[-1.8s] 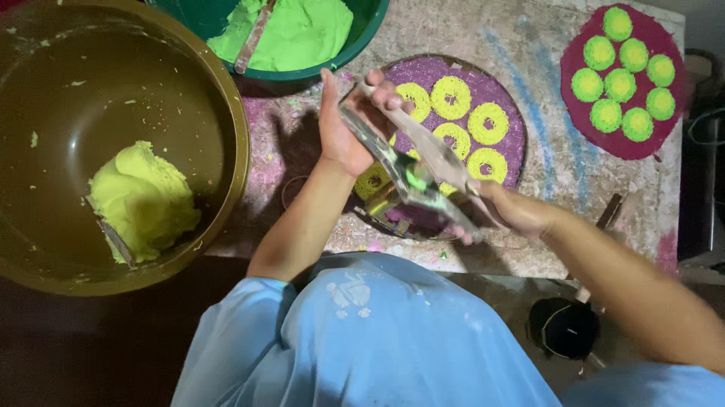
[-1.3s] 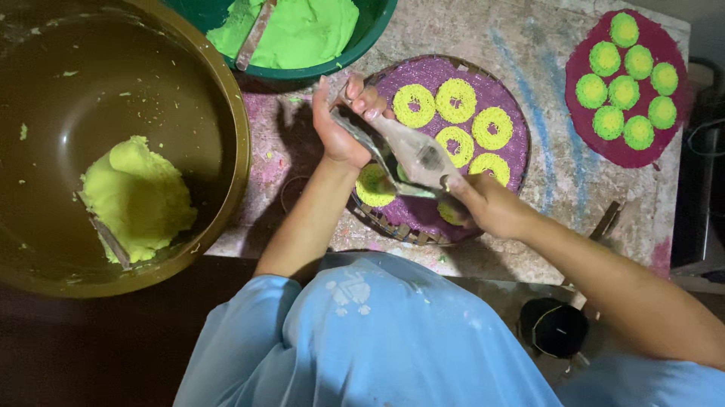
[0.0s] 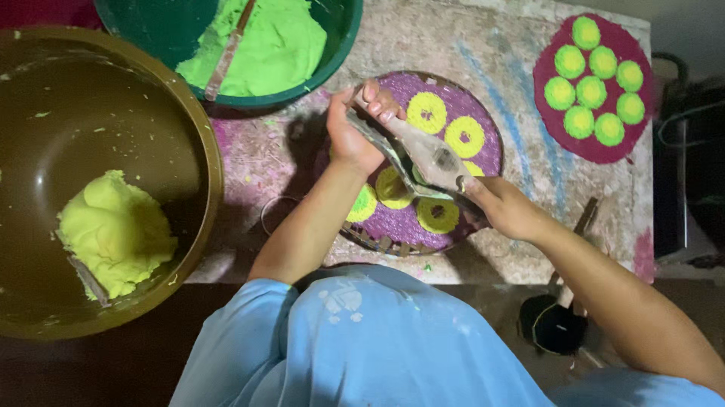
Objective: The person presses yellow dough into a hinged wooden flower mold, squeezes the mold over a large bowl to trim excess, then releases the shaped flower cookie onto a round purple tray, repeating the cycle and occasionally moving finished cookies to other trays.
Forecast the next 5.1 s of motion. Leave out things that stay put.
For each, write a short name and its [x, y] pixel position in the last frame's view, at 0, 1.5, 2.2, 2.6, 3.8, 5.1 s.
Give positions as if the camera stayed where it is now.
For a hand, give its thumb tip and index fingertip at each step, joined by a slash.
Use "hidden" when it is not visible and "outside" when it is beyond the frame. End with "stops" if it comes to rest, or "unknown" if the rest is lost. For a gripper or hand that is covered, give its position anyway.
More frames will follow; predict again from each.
grey wooden dough press with brass nozzle: [424, 161] [467, 188] [507, 166] [500, 160] [244, 354] outside
wooden-handled dough knife: [229, 51] [229, 51] [229, 51] [229, 51] [229, 51] outside
left hand: [346, 81]/[363, 100] [410, 106]/[424, 129] [454, 77]/[468, 105] [468, 107]/[480, 136] [236, 313]/[244, 295] outside
right hand: [468, 181]/[464, 205] [497, 208]/[491, 212] [526, 189]/[528, 193] [528, 192]/[527, 203] [295, 350]/[322, 303] outside

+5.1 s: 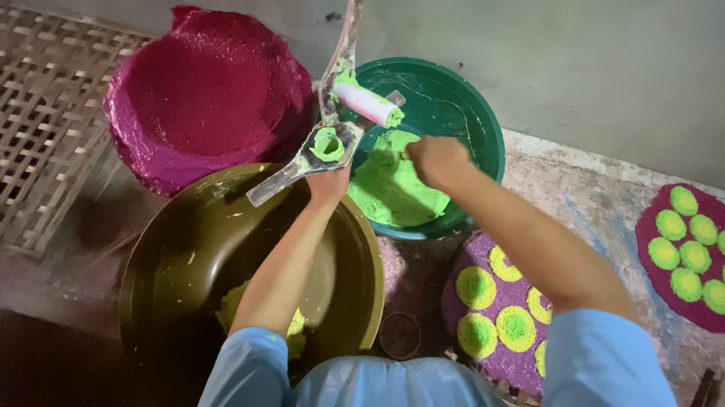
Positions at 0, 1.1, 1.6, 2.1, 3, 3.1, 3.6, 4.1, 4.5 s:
grey wooden dough press with brass nozzle: [331, 127] [360, 156] [353, 152] [343, 149] [365, 141] [379, 162] [358, 180] [358, 178] [356, 142]
wooden-handled dough knife: [406, 156] [464, 194] [444, 163] [444, 175] [451, 196] [459, 195] [433, 210] [422, 207] [409, 211]
left hand: [356, 135]/[339, 113] [373, 175]/[363, 136] [375, 164]/[371, 135] [370, 167]/[362, 143] [379, 161]/[366, 115] [387, 180]/[373, 125] [378, 203]/[378, 174] [370, 192]/[373, 164] [374, 158]/[361, 119]
right hand: [422, 161]/[416, 158] [474, 198]/[458, 193] [452, 173]/[449, 164] [466, 196]/[462, 185] [452, 209]/[443, 194] [465, 203]/[457, 195] [481, 230]/[468, 215] [453, 226]/[447, 216] [418, 225]/[412, 195]

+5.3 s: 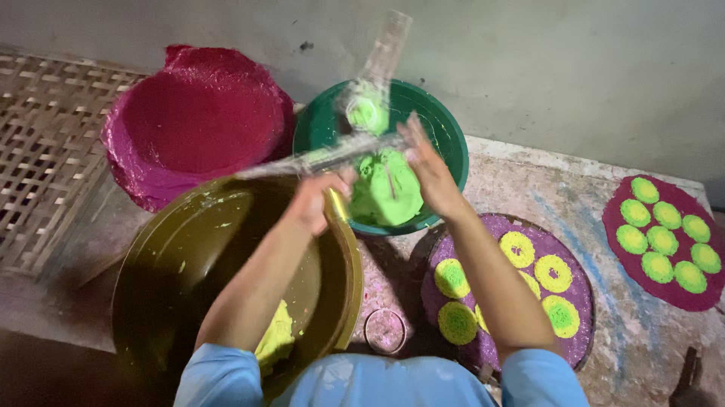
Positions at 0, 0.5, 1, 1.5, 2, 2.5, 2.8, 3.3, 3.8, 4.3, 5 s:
grey wooden dough press with brass nozzle: [357, 133] [375, 289] [443, 324] [717, 368] [700, 354] [569, 323] [546, 332] [523, 287] [534, 314] [528, 340] [571, 319]
purple mesh mat with yellow-rimmed dough flowers: [507, 294] [507, 294] [507, 294] [486, 283] [485, 278] [498, 292] stops
round woven bamboo tray: [507, 297] [507, 297] [507, 297] [486, 288] [482, 282] [487, 293] stops
left hand: [349, 176]/[355, 177] [370, 303]/[387, 274] [444, 367]/[471, 318] [457, 360]/[420, 330] [425, 305]/[413, 279] [475, 268]/[478, 244] [508, 266]/[543, 239] [470, 214]/[482, 217] [478, 241]/[495, 238] [468, 263]/[483, 271] [520, 241]/[535, 250]
right hand: [409, 156]/[405, 126] [432, 318]/[432, 294] outside/[475, 343] outside/[645, 360] outside/[633, 363] [643, 394]/[568, 371] [615, 358]/[555, 363] [569, 313]/[552, 343] [591, 345]/[557, 368] [575, 377]/[565, 403] [622, 361]/[615, 376]

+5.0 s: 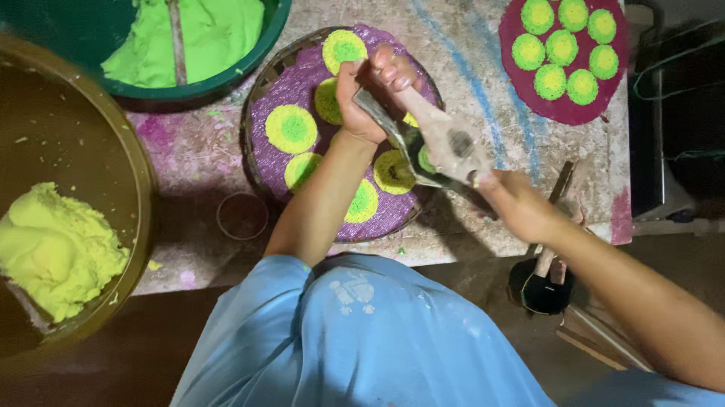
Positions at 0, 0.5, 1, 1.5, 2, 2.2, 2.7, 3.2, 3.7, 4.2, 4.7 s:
grey wooden dough press with brass nozzle: [439, 147] [438, 131] [441, 102] [450, 27] [412, 12] stops
purple mesh mat with yellow-rimmed dough flowers: [346, 133] [346, 133] [346, 133] [346, 133] [346, 133] [346, 133] [344, 134] [347, 130] [347, 128] [344, 134] [511, 122]
left hand: [358, 55]/[376, 65] [363, 34]/[380, 46] [367, 5]/[382, 24] outside [253, 164]/[239, 147] [260, 161]/[246, 145] [262, 150]/[244, 133] [257, 146]/[242, 127] [264, 134]/[248, 123] [279, 116]/[271, 112] [502, 58]/[494, 45]
right hand: [483, 180]/[482, 195] [476, 161]/[466, 173] [472, 130]/[467, 149] [488, 61]/[465, 76] [413, 36]/[453, 22] [433, 49]/[460, 23] [419, 101]/[428, 92] [425, 94]/[431, 88] [423, 90]/[428, 81] [439, 99]/[440, 97] [630, 119]/[627, 120]

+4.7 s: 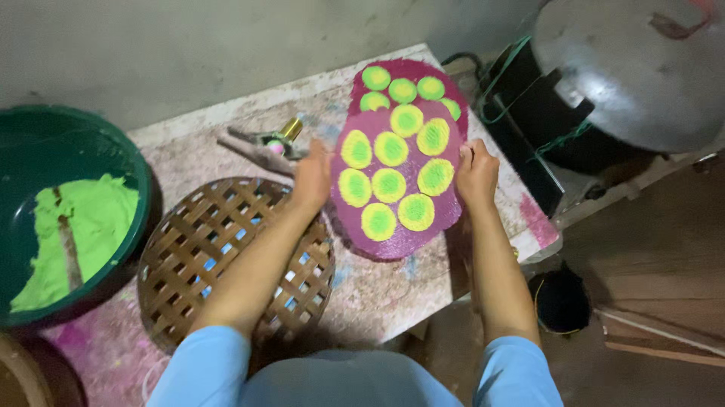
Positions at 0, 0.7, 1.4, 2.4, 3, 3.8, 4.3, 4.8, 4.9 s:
brown wooden dough press with brass nozzle: [474, 238] [475, 244] [509, 233] [197, 270] [34, 360] [42, 364] [130, 353] [438, 283] [441, 262]
purple mesh mat with yellow-rimmed dough flowers: [397, 179] [413, 160] stops
plain pink mesh mat: hidden hidden hidden outside outside outside outside [177, 211] [210, 224]
left hand: [335, 146]/[325, 141] [189, 252]/[178, 239] [172, 387]/[140, 370] outside outside outside unknown
right hand: [462, 143]/[463, 144] [472, 257]/[511, 237] [479, 270]/[479, 260] [223, 313]/[226, 287] [95, 398]/[115, 372] [108, 401]/[127, 365] [183, 382]/[198, 354] [412, 300]/[427, 265] [418, 284]/[427, 259]

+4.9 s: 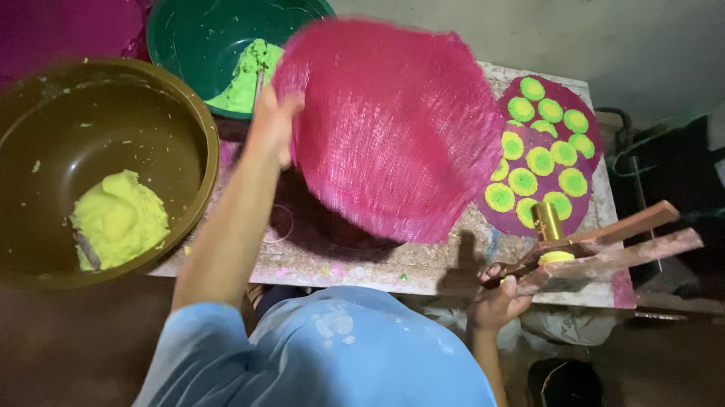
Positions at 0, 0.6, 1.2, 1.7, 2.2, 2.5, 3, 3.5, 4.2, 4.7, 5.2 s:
grey wooden dough press with brass nozzle: [424, 103] [424, 103] [424, 103] [424, 103] [424, 103] [424, 103] [430, 98] [434, 136] [337, 167] [347, 157] [370, 175]
brown wooden dough press with brass nozzle: [572, 254] [521, 211] [488, 200] [506, 237] [598, 275] [587, 242] stops
plain pink mesh mat: [385, 130] [369, 174] [375, 170] stops
small white plastic ring: [274, 223] hidden hidden [262, 228] [330, 191] stops
left hand: [303, 96]/[292, 66] [298, 185]/[280, 171] [275, 224]/[257, 203] [250, 230]/[244, 221] [299, 198]/[284, 184] [299, 209]/[297, 191] [309, 188]/[305, 171] [327, 162]/[313, 131] [241, 119]/[266, 130] [263, 107]/[281, 122] [279, 132]/[311, 134]
right hand: [508, 277]/[524, 263] [492, 260]/[466, 255] [461, 252]/[447, 249] [482, 274]/[496, 269] [571, 294]/[609, 302] [522, 196]/[560, 182] [428, 115]/[455, 94] [465, 171]/[450, 178] [369, 170]/[391, 203] [370, 163]/[383, 170] [405, 176]/[417, 199]

